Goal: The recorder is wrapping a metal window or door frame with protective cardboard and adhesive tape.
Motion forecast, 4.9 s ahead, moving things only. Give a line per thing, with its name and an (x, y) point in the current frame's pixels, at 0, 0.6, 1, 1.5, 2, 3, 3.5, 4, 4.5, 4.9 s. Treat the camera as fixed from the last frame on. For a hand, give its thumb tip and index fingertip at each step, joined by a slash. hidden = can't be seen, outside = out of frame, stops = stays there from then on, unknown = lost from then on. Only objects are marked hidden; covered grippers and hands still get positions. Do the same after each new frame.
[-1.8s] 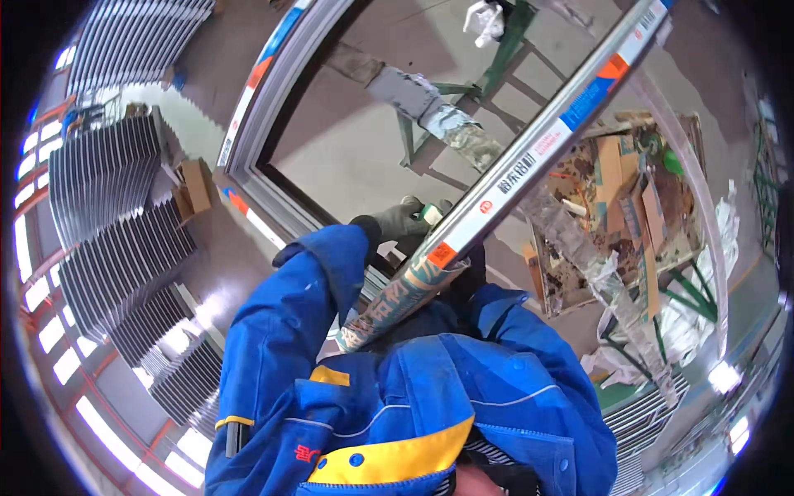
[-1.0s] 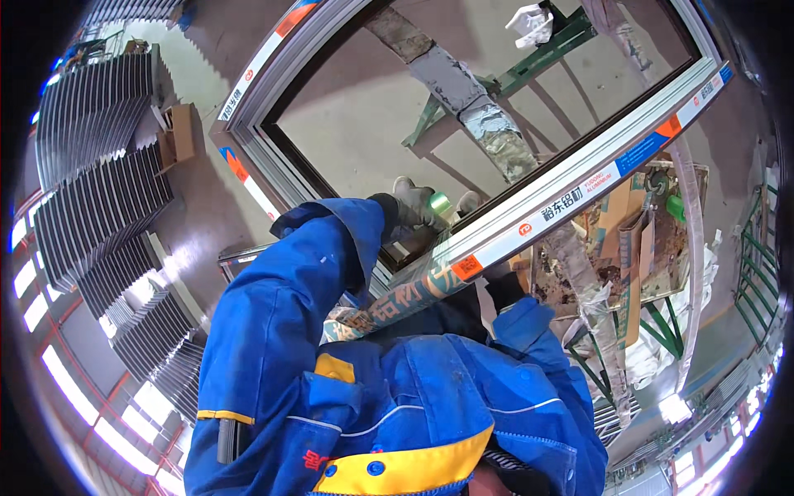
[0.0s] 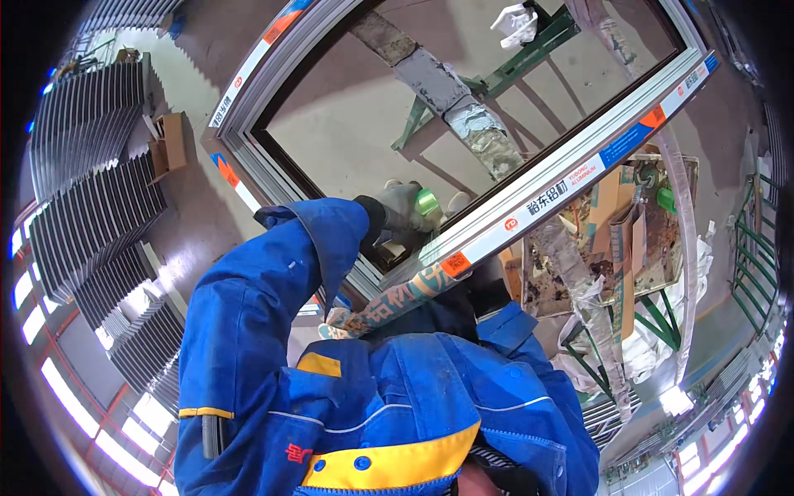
green tape roll: (427, 203) (430, 202) (437, 203) (435, 203) (430, 190) (426, 247) (413, 252) (395, 246) (451, 339) (452, 261)
left hand: (429, 229)/(421, 196) (435, 223)/(429, 200) (435, 221)/(425, 207) (437, 220)/(426, 209) (427, 219)/(423, 208) (422, 291)/(427, 234) (416, 285)/(400, 218) (408, 277)/(370, 206) (405, 272)/(406, 237) (394, 277)/(399, 246)
right hand: (475, 241)/(463, 232) (444, 226)/(451, 206) (444, 226)/(452, 208) (444, 229)/(451, 213) (448, 225)/(448, 211) (437, 207)/(442, 200) (434, 213)/(434, 196) (391, 277)/(415, 208) (438, 345)/(475, 307) (447, 274)/(474, 242)

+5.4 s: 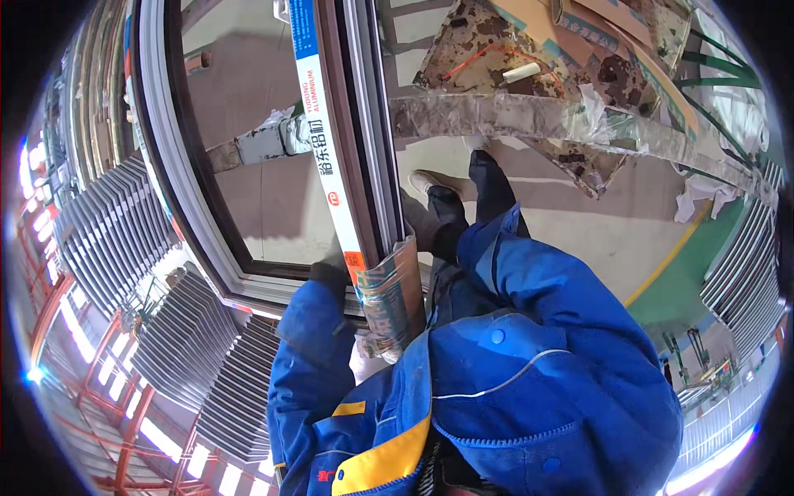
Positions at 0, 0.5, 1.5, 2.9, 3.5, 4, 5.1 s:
green tape roll: (381, 225) (328, 229) (355, 208) (357, 194) (324, 248) (363, 290) (451, 243)
left hand: (354, 229)/(356, 214) (325, 228)/(334, 208) (365, 207)/(364, 190) (367, 192)/(373, 183) (324, 229)/(340, 205) (335, 290)/(354, 265) (396, 181)/(407, 183)
right hand: (384, 241)/(372, 200) (407, 236)/(395, 201) (441, 216)/(414, 213) (372, 267)/(432, 234) (338, 291)/(335, 264) (344, 311)/(380, 286) (434, 247)/(470, 230)

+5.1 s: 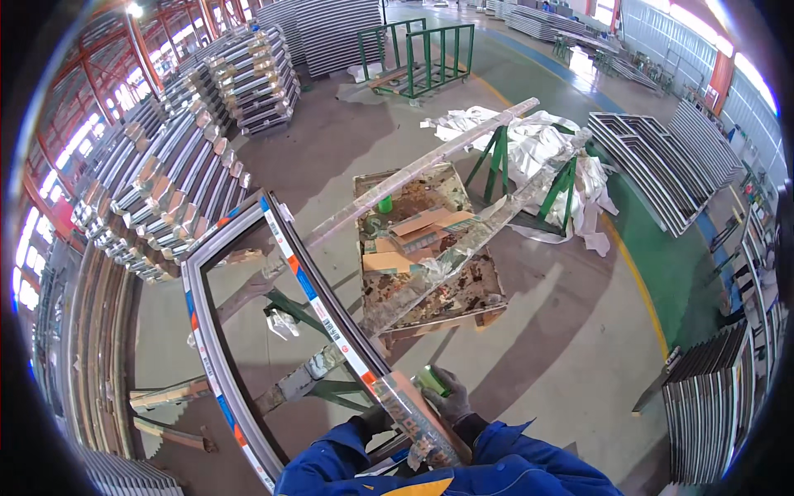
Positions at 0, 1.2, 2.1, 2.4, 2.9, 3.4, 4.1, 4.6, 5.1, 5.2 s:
green tape roll: (432, 382) (381, 419) (383, 444) (404, 434) (452, 393) (424, 400) (393, 419) (369, 432) (401, 432) (404, 431)
left hand: (390, 398)/(398, 396) (371, 403)/(384, 405) (373, 425)/(395, 424) (388, 418)/(409, 416) (385, 414)/(392, 414) (381, 434)/(389, 430) (400, 429)/(405, 421) (364, 434)/(380, 416) (411, 455)/(403, 418) (414, 452)/(403, 416)
right hand: (424, 391)/(435, 367) (403, 393)/(399, 390) (408, 423)/(414, 393) (394, 462)/(399, 417) (444, 399)/(455, 379) (418, 406)/(420, 392) (419, 409)/(412, 403) (445, 399)/(438, 401) (449, 436)/(449, 416) (450, 442)/(449, 421)

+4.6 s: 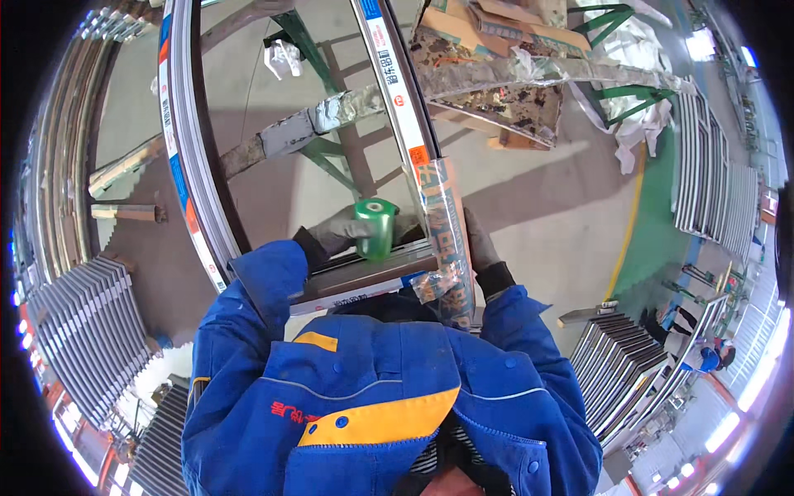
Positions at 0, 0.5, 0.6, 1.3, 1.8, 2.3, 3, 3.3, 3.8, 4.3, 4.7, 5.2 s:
green tape roll: (375, 228) (432, 250) (437, 251) (438, 243) (441, 243) (435, 240) (437, 246) (433, 240) (428, 231) (435, 239) (416, 234) (435, 271)
left hand: (371, 231)/(392, 208) (431, 286)/(441, 231) (436, 282)/(444, 229) (431, 264)/(440, 220) (438, 274)/(441, 220) (430, 263)/(439, 221) (430, 271)/(448, 233) (424, 266)/(440, 226) (419, 255)/(435, 224) (424, 265)/(443, 227) (412, 265)/(428, 226) (425, 297)/(445, 253)
right hand: (463, 215)/(449, 211) (466, 270)/(469, 242) (464, 277)/(468, 247) (432, 292)/(454, 272) (389, 280)/(413, 273) (461, 264)/(470, 250) (452, 223)/(426, 215) (453, 222)/(429, 210) (427, 194)/(405, 179) (434, 262)/(456, 245) (423, 253)/(453, 243) (392, 235)/(448, 249)

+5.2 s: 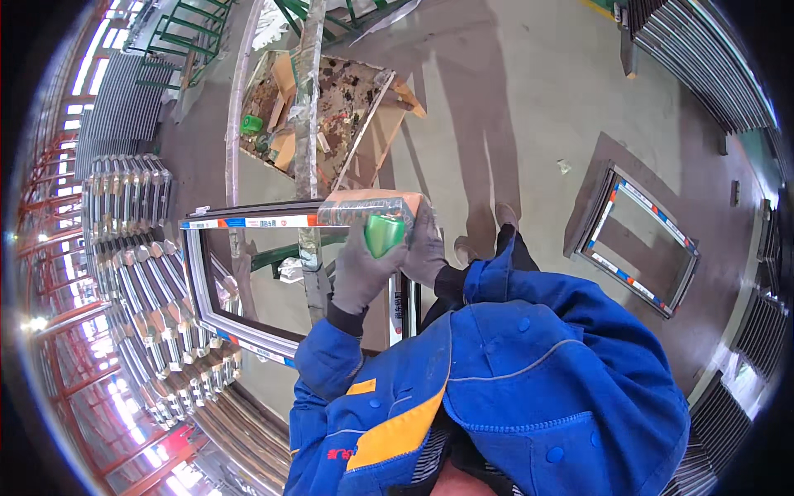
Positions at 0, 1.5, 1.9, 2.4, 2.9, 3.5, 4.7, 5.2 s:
green tape roll: (383, 234) (437, 224) (444, 214) (424, 230) (375, 283) (382, 265) (347, 266) (382, 225)
left hand: (402, 250)/(375, 221) (431, 257)/(409, 223) (378, 245)/(375, 238) (407, 256)/(404, 245) (376, 283)/(374, 270) (396, 286)/(375, 250) (333, 268)/(351, 251) (364, 245)/(361, 229)
right hand: (387, 249)/(423, 203) (426, 233)/(425, 208) (430, 219)/(440, 206) (416, 237)/(424, 219) (428, 252)/(426, 248) (382, 276)/(378, 248) (428, 233)/(430, 234) (370, 252)/(372, 224)

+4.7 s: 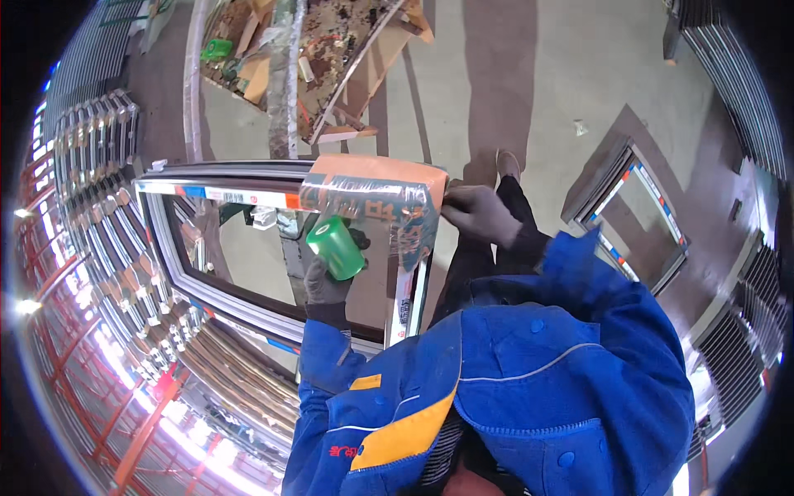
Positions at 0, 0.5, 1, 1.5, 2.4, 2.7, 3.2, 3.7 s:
green tape roll: (336, 248) (398, 237) (455, 166) (431, 186) (357, 251) (439, 137) (415, 168) (398, 251)
left hand: (320, 257)/(340, 223) (375, 278)/(361, 226) (362, 246)/(364, 234) (372, 224)/(373, 211) (379, 288)/(368, 232) (426, 256)/(416, 207) (401, 262)/(393, 240) (386, 255)/(385, 238)
right hand: (441, 212)/(441, 210) (381, 282)/(381, 231) (438, 166)/(456, 151) (407, 177)/(401, 167) (361, 278)/(353, 238) (430, 177)/(426, 116) (410, 166)/(404, 162) (420, 202)/(411, 193)

